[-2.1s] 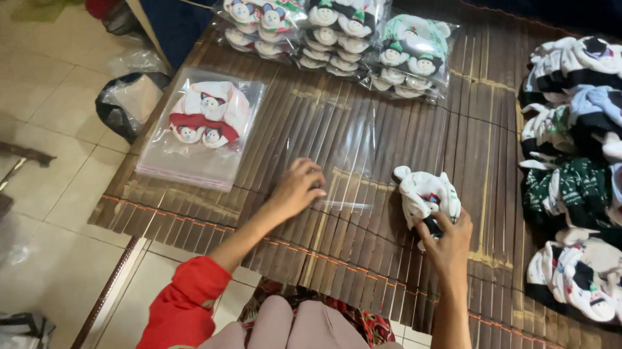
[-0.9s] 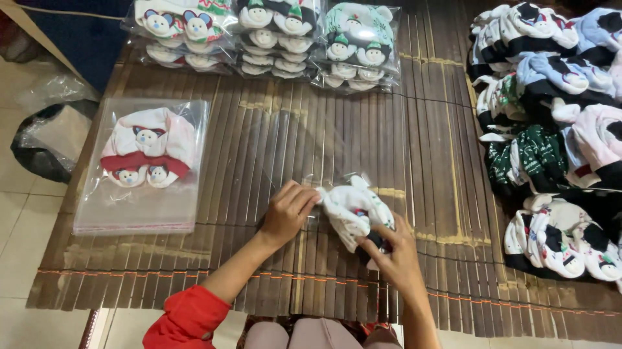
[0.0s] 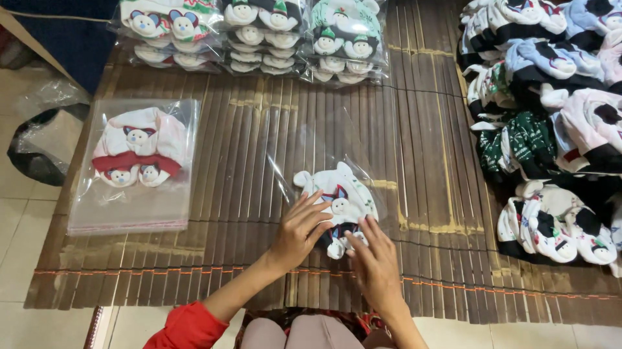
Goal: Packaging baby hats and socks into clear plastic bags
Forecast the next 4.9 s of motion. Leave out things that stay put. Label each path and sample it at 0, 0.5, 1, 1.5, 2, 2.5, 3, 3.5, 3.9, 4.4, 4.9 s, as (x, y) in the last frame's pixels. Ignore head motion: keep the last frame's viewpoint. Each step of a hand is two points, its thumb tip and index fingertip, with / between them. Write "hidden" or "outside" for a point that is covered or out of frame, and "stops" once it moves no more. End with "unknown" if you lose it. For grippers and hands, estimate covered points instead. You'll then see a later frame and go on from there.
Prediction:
white baby hat and socks set with black trim: (337, 207) (335, 212) (336, 212) (332, 209) (330, 198) (329, 197) (329, 194) (324, 179) (317, 156) (315, 149) (320, 152)
clear plastic bag: (327, 176) (330, 188) (335, 190) (331, 192) (330, 189) (329, 187) (330, 183) (325, 175) (322, 170) stops
left hand: (332, 224)/(331, 219) (339, 294)/(339, 285) (374, 305)/(363, 265) (373, 304)/(365, 266) (373, 294)/(356, 256) (368, 284)/(345, 258) (371, 288)/(354, 247) (372, 283)/(351, 241) stops
right hand: (351, 254)/(348, 233) (335, 257)/(325, 228) (344, 248)/(336, 218) (325, 250)/(326, 209) (335, 230)/(327, 199) (353, 226)/(332, 204) (327, 231)/(315, 203) (322, 215)/(310, 186) (303, 193)/(301, 160) (305, 185)/(303, 160) (313, 194)/(309, 168)

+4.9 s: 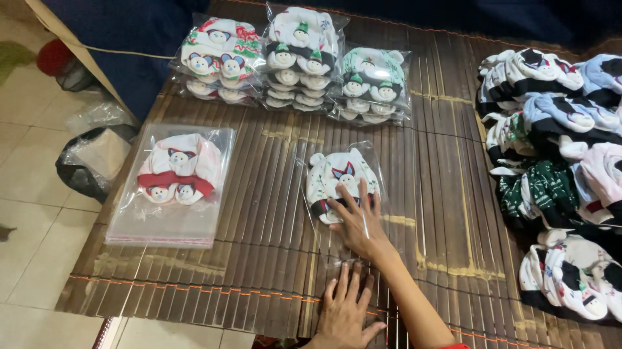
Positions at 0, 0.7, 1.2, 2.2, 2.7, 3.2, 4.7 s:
white baby hat and socks set with black trim: (343, 185) (346, 192) (346, 188) (347, 195) (353, 185) (349, 203) (341, 214)
clear plastic bag: (345, 202) (348, 210) (348, 206) (347, 209) (354, 191) (350, 203) (341, 215)
left hand: (385, 324)/(370, 276) (325, 295)/(326, 273) (310, 222)/(294, 196) (305, 226)/(285, 195) (313, 204)/(317, 177) (310, 238)/(320, 218) (306, 224)/(281, 187)
right hand: (332, 225)/(330, 200) (380, 287)/(372, 278) (389, 216)/(399, 202) (384, 233)/(393, 206) (391, 208)/(400, 188) (394, 234)/(388, 233) (372, 223)/(382, 217)

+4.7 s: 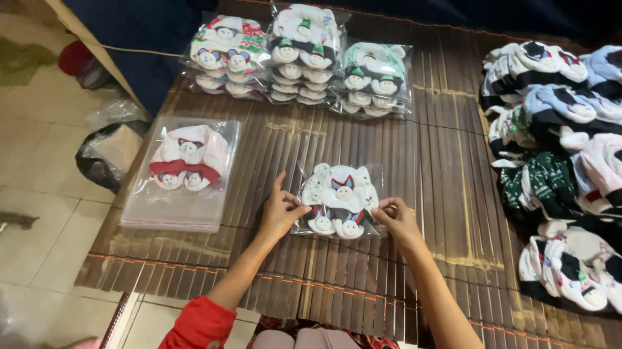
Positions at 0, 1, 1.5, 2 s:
white baby hat and socks set with black trim: (339, 200) (364, 178) (393, 50) (382, 51)
clear plastic bag: (339, 201) (364, 178) (394, 49) (383, 51)
left hand: (306, 211)/(282, 175) (324, 178)/(324, 172) (362, 63)/(361, 46) (362, 68)/(356, 46)
right hand: (370, 210)/(380, 204) (401, 195)/(405, 183) (423, 78)/(429, 55) (409, 80)/(411, 63)

